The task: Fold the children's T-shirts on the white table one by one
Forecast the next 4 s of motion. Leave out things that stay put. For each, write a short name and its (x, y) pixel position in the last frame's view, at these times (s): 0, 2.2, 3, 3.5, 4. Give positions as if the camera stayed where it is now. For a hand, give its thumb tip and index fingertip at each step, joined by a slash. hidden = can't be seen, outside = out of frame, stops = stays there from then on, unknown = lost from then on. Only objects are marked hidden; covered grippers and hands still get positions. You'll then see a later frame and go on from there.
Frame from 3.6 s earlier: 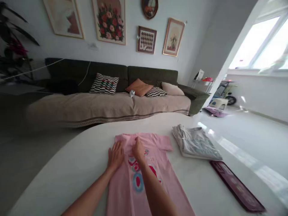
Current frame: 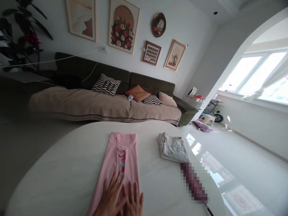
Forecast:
pink printed children's T-shirt: (121, 171) (117, 213) (119, 196) (121, 174) (124, 169)
right hand: (121, 205)/(124, 186) (144, 204)/(145, 201) (141, 165)/(140, 167) (143, 194)/(138, 188) (138, 180)/(138, 168)

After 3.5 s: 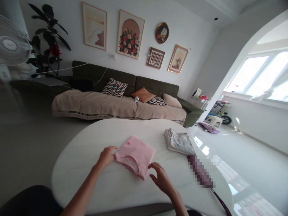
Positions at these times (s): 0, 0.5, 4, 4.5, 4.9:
pink printed children's T-shirt: (135, 156) (137, 152) (89, 152) (75, 153) (96, 119)
stack of grey and white T-shirts: (179, 142) (179, 142) (108, 139) (100, 139) (92, 147)
left hand: (116, 153)/(121, 149) (139, 171)/(141, 165) (117, 187)/(120, 179) unknown
right hand: (155, 170)/(150, 166) (150, 162)/(148, 153) (127, 137)/(126, 137) (94, 158)/(91, 160) (125, 108)/(125, 110)

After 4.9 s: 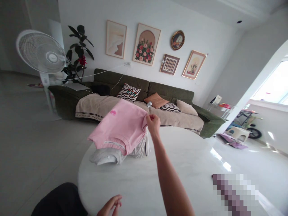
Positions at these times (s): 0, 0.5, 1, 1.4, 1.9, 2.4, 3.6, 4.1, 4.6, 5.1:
pink printed children's T-shirt: (122, 126) (164, 169) (167, 168) (170, 166) (184, 173) (169, 174) (202, 163) (169, 183) (163, 183) (167, 172)
stack of grey and white T-shirts: (119, 154) (122, 160) (115, 149) stops
right hand: (148, 116)/(147, 118) (175, 178)/(171, 170) (160, 193)/(160, 183) (179, 163)/(177, 167) (218, 143)/(211, 141) (214, 189)/(205, 181) unknown

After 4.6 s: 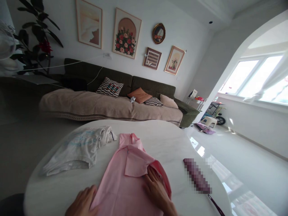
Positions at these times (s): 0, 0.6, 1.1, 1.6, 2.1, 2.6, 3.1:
pink printed children's T-shirt: (133, 177) (140, 164) (139, 171) (140, 170) (140, 170) (141, 166) (141, 162)
left hand: (103, 194)/(104, 184) (124, 180)/(127, 166) (125, 177)/(127, 164) (126, 175)/(128, 162) (130, 183)/(132, 165) (127, 186)/(130, 166) (125, 180)/(131, 168)
right hand: (145, 186)/(144, 171) (156, 150)/(157, 146) (169, 182)/(170, 186) (171, 176)/(172, 170) (135, 153)/(136, 150) unknown

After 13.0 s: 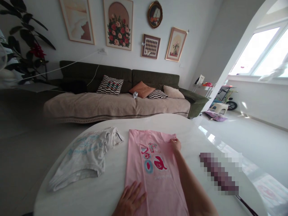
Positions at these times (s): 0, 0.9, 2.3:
pink printed children's T-shirt: (153, 169) (147, 171) (143, 164)
left hand: (141, 212)/(147, 195) outside/(148, 196) (153, 196)/(159, 189)
right hand: (170, 138)/(171, 138) (157, 170)/(155, 161) (139, 141)/(141, 138)

